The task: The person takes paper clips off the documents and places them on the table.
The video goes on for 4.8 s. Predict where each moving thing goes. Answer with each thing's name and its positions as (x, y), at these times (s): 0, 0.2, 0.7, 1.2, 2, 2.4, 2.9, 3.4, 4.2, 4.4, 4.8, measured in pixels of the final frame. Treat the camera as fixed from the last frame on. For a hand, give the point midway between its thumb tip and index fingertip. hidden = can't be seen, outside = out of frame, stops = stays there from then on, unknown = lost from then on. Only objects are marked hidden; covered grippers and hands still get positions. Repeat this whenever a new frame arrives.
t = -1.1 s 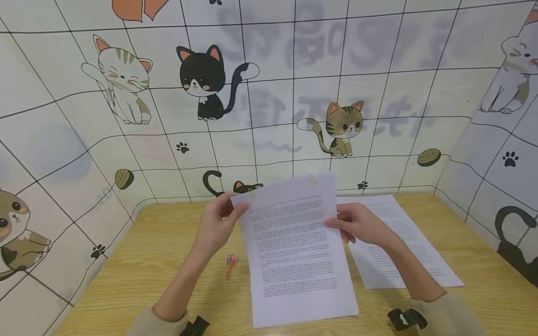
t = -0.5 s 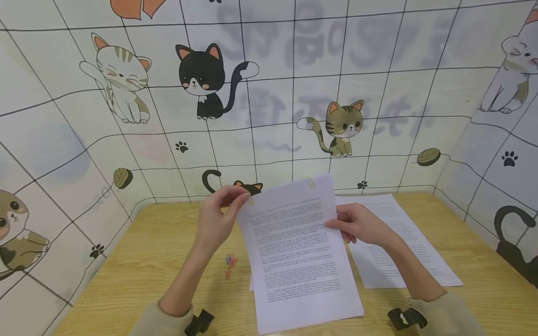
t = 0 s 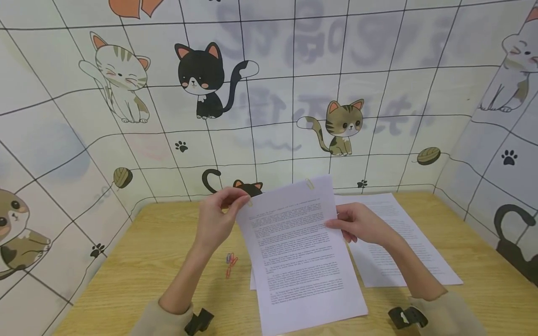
yellow paper clip: (250, 203) (249, 202) (233, 193) (231, 196) hidden hidden hidden hidden (236, 252) stops
left hand: (252, 199) (251, 199) (235, 188) (233, 193) (225, 222) (229, 238) (236, 250) (241, 254) (239, 243) (238, 236) (237, 218)

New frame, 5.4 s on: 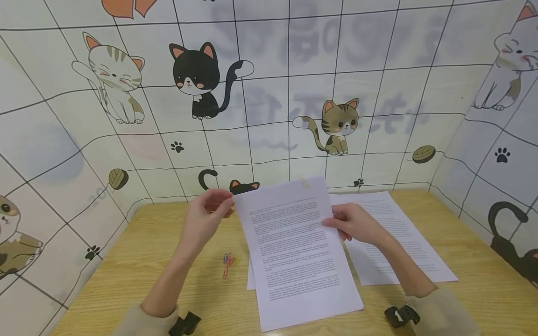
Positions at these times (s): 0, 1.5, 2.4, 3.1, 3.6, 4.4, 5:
yellow paper clip: (304, 184) (300, 188) (299, 194) (292, 185) (282, 195) (254, 212) (242, 225)
left hand: (236, 201) (294, 185) (298, 192) (293, 183) (283, 192) (256, 209) (244, 225)

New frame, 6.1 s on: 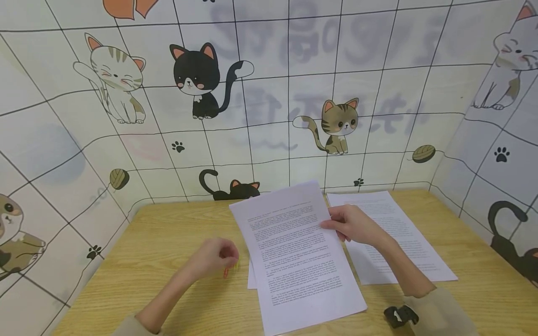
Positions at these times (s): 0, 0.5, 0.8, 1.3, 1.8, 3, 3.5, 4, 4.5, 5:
stack of printed pages: (297, 256) (297, 255) (297, 255) (296, 255) (294, 250) (281, 229) (262, 222) (239, 220) (217, 218) (199, 222)
left hand: (239, 262) (237, 267) (237, 264) (239, 246) (249, 234) (244, 219) (226, 212) (204, 206) (183, 202) (166, 203)
right hand: (324, 226) (324, 227) (324, 227) (324, 226) (324, 223) (322, 214) (304, 221) (282, 217) (261, 215) (243, 217)

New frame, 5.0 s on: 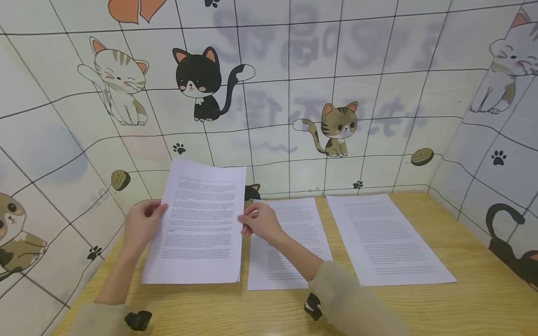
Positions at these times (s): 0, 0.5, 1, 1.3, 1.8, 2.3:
stack of printed pages: (199, 223) (187, 231) (182, 241) (182, 244) (180, 247) hidden
left hand: (167, 204) (159, 210) (157, 221) (157, 225) (154, 230) unknown
right hand: (244, 218) (230, 227) (224, 234) (223, 239) (221, 244) unknown

